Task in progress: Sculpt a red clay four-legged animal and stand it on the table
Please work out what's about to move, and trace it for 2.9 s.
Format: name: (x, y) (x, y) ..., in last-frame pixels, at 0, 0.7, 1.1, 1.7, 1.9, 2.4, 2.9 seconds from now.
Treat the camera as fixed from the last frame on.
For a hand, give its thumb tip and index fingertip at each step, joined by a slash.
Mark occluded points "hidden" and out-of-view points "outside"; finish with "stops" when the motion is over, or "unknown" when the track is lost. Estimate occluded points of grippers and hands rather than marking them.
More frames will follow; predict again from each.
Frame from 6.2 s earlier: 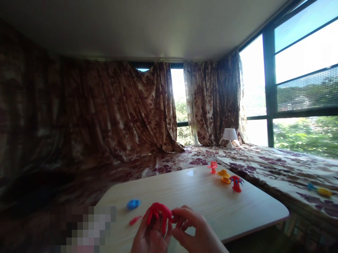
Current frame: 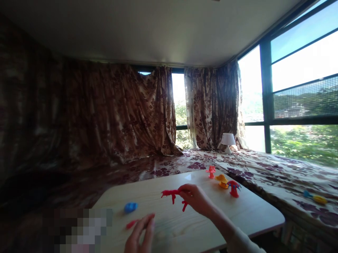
red clay four-legged animal: (176, 194) (174, 200) (174, 204) (175, 206) (174, 207) (174, 194) (169, 210)
left hand: (154, 216)/(154, 211) (170, 200)/(171, 201) (171, 203)/(167, 204) (170, 202)/(167, 201) (167, 201)/(165, 199) (153, 200)/(155, 200) unknown
right hand: (177, 192)/(177, 195) (181, 198)/(177, 196) (178, 204)/(179, 203) (177, 201)/(177, 201) (177, 200)/(177, 200) (173, 194)/(173, 197) (171, 208)/(164, 216)

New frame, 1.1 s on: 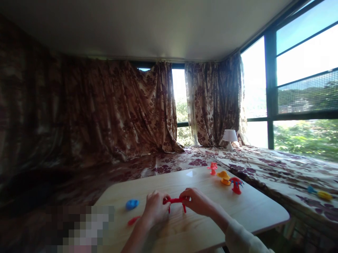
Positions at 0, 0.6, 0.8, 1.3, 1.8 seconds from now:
red clay four-legged animal: (176, 201) (176, 202) (176, 203) (175, 191) (170, 208)
left hand: (173, 200)/(169, 201) (171, 199)/(169, 198) (169, 198)/(167, 196) (154, 197)/(156, 197) unknown
right hand: (179, 201)/(180, 200) (179, 198)/(179, 197) (178, 197)/(179, 197) (174, 191)/(174, 194) (172, 206)/(165, 214)

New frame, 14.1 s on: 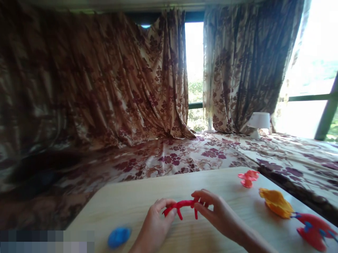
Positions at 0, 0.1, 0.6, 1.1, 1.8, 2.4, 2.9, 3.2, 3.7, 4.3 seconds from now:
red clay four-legged animal: (184, 204) (183, 204) (186, 212) (185, 214) (182, 216) (182, 216) (182, 216) (175, 218) (182, 216) (179, 226)
left hand: (176, 206)/(179, 205) (175, 208)/(179, 202) (172, 217)/(183, 210) (172, 217)/(183, 212) (167, 212)/(174, 204) (149, 206)/(155, 200) outside (140, 221)/(150, 217) (157, 213)/(161, 199) (167, 224)/(171, 218)
right hand: (194, 202)/(191, 201) (194, 206)/(189, 204) (194, 211)/(187, 212) (195, 211)/(189, 216) (198, 202)/(194, 212) (200, 195)/(197, 202) (194, 217)/(189, 218) (181, 222)/(171, 218) (176, 216)/(173, 222) (173, 225)/(171, 239)

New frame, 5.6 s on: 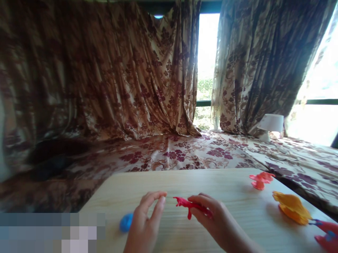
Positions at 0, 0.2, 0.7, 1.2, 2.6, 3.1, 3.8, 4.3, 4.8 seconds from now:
red clay four-legged animal: (192, 206) (190, 208) (187, 215) (190, 216) (185, 198) (193, 207) (190, 217) stops
left hand: (165, 198)/(166, 194) (165, 202)/(170, 199) (179, 195)/(184, 196) (184, 215)/(188, 211) (184, 204)/(184, 196) (195, 208)/(193, 203) (197, 207)/(199, 208) (199, 207)/(196, 199) (200, 208)/(199, 201)
right hand: (190, 207)/(186, 211) (190, 210)/(186, 214) (189, 217)/(186, 222) (210, 211)/(203, 207) (201, 207)/(194, 214) (201, 204)/(198, 212) (204, 202)/(199, 205) (204, 207)/(202, 211) (207, 209)/(203, 214)

